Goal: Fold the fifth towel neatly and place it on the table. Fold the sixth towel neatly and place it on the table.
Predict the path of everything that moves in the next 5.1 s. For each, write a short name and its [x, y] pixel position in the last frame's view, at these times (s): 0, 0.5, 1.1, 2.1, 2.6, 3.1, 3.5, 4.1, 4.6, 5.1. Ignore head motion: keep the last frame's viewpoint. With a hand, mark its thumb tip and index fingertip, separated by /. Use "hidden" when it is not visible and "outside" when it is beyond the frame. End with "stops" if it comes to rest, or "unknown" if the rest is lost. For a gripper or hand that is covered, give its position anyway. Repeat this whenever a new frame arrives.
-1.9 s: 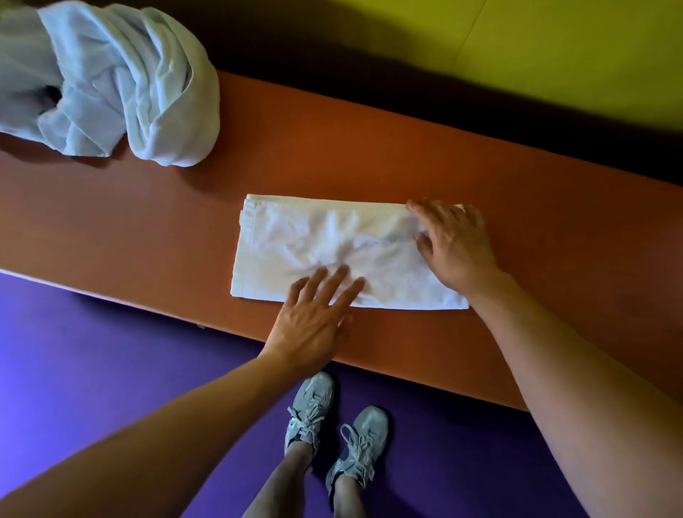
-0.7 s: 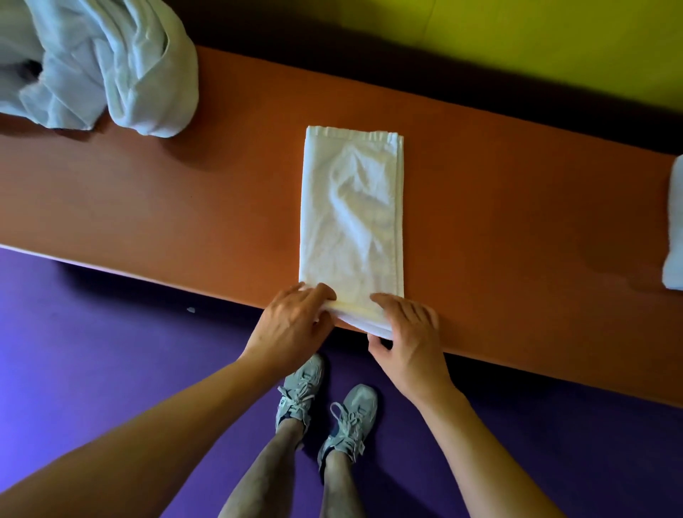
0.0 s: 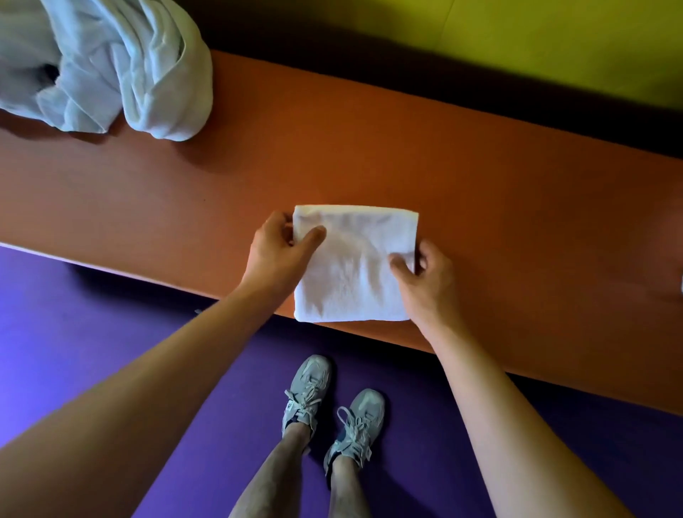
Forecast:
small white towel: [354, 264] [349, 273] [446, 307] outside outside outside stops
left hand: [320, 228]/[308, 225] [310, 279]/[294, 268] [414, 289]/[408, 265] outside outside outside outside unknown
right hand: [392, 255]/[400, 264] [382, 277]/[405, 279] [510, 315]/[509, 313] outside outside outside outside unknown

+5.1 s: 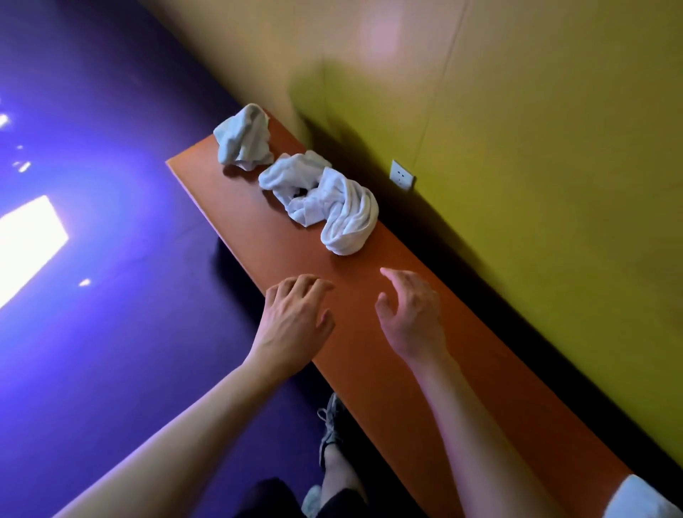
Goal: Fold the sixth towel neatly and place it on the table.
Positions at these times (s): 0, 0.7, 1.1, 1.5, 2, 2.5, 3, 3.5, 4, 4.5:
white towel with embossed lettering: [339, 210] [339, 210] [340, 213] [337, 250] [352, 299] [363, 325] [367, 356] [363, 402] [376, 361] [385, 348]
left hand: [327, 313]/[329, 287] [337, 247]/[340, 225] [336, 233]/[335, 232] [325, 251]/[318, 239] [328, 255]/[324, 243] [306, 231]/[288, 214] [250, 255]/[241, 244] [219, 221]/[227, 212] [335, 230]/[339, 232] [373, 223]/[375, 218]
right hand: [385, 296]/[386, 273] [358, 241]/[359, 220] [355, 232]/[358, 231] [354, 242]/[359, 246] [375, 325]/[394, 315] [475, 398]/[491, 410] outside outside [549, 426]/[551, 414] [548, 390]/[555, 387]

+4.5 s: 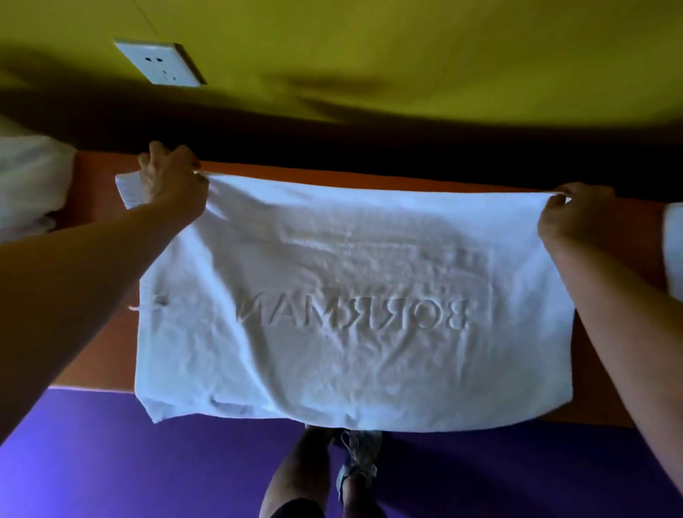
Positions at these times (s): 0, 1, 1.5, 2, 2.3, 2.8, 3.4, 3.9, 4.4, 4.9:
white towel with embossed lettering: [355, 304] [349, 290] [394, 309] [401, 313] [407, 321] [307, 353] [210, 338] [242, 296] [257, 293] [256, 312]
left hand: [194, 175]/[191, 164] [456, 373]/[445, 337] [535, 426]/[535, 393] [568, 390]/[539, 389] [533, 428]/[533, 426] [319, 488]/[331, 478] [112, 454]/[123, 453] [142, 421]/[150, 421] [151, 398]/[146, 395] [154, 399]/[157, 400]
right hand: [563, 201]/[563, 189] [538, 258]/[533, 235] [550, 232]/[556, 216] [563, 204]/[562, 204] [565, 188]/[572, 194] [383, 150]/[383, 162] [151, 171]/[154, 168] [258, 305]/[257, 306] [335, 453]/[341, 435] [342, 434]/[345, 425]

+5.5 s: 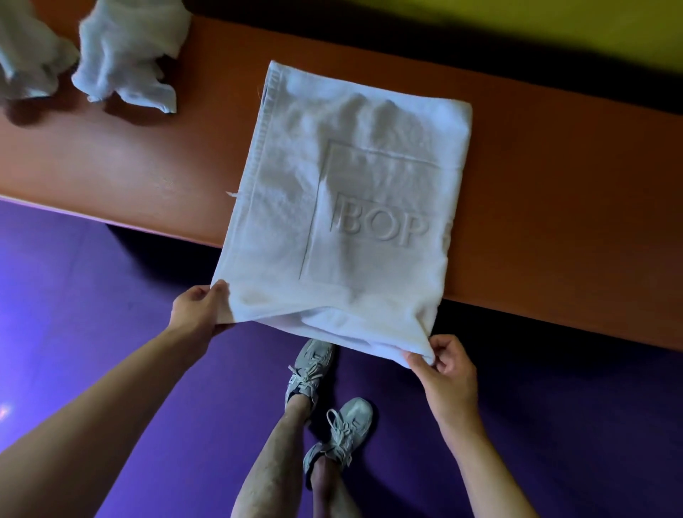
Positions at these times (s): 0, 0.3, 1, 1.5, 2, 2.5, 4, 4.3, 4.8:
white towel with embossed lettering: [347, 214] [348, 216] [356, 210] [363, 154] [360, 151] [371, 161] [396, 145] [393, 154] [396, 154]
left hand: [223, 281]/[225, 292] [221, 285]/[221, 293] [205, 267]/[214, 261] [233, 111]/[239, 131] [261, 65]/[258, 60] [360, 207]/[365, 159] [348, 139]/[348, 163] [340, 159]/[315, 137] [343, 136]/[328, 128]
right hand: [405, 356]/[421, 347] [425, 359]/[441, 362] [471, 342]/[469, 317] [501, 125]/[492, 149] [465, 121]/[478, 123] [461, 160]/[463, 170] [421, 63]/[457, 61] [443, 176]/[458, 170] [413, 185]/[423, 202]

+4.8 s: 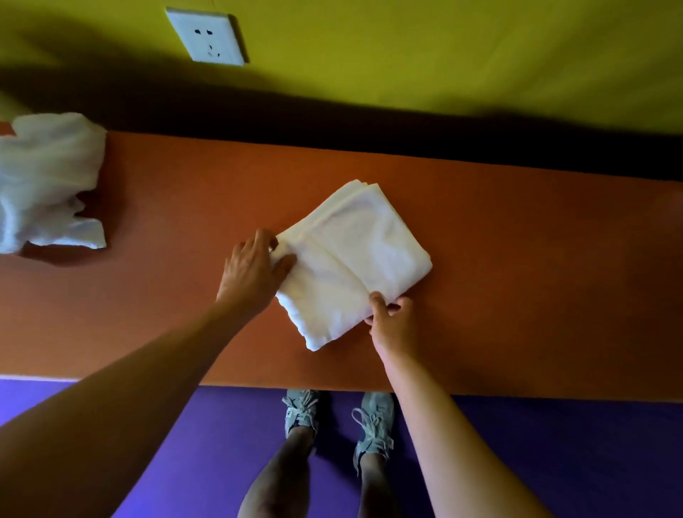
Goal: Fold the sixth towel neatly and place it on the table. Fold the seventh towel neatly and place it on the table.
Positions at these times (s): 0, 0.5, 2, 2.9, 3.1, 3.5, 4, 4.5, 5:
white towel with embossed lettering: [350, 262] [384, 299] outside outside stops
left hand: [292, 256]/[275, 246] [349, 304]/[334, 300] outside outside outside outside outside outside [27, 302]/outside
right hand: [372, 292]/[385, 300] [431, 299]/[429, 303] outside outside outside outside outside [277, 503]/[201, 349] [63, 209]/[39, 163]

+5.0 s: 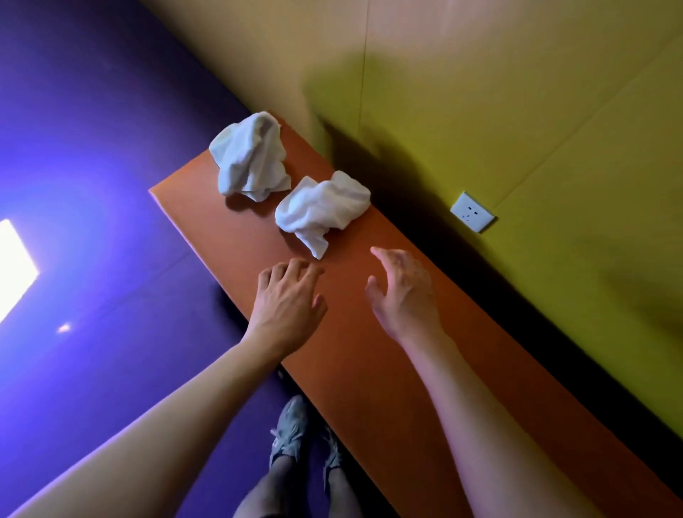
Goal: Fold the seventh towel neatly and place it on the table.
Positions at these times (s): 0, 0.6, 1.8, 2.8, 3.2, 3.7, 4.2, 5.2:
worn white hand towel: [322, 208] [324, 207] [420, 375] outside outside outside [453, 455] [442, 406]
left hand: [321, 298]/[319, 271] [316, 234]/[332, 201] [404, 354]/[407, 347] outside [387, 437]/[403, 427] [307, 438]/[317, 423] [397, 315]/[398, 312] outside
right hand: [372, 276]/[377, 248] [382, 263]/[390, 246] [468, 429]/[469, 443] outside outside outside outside outside

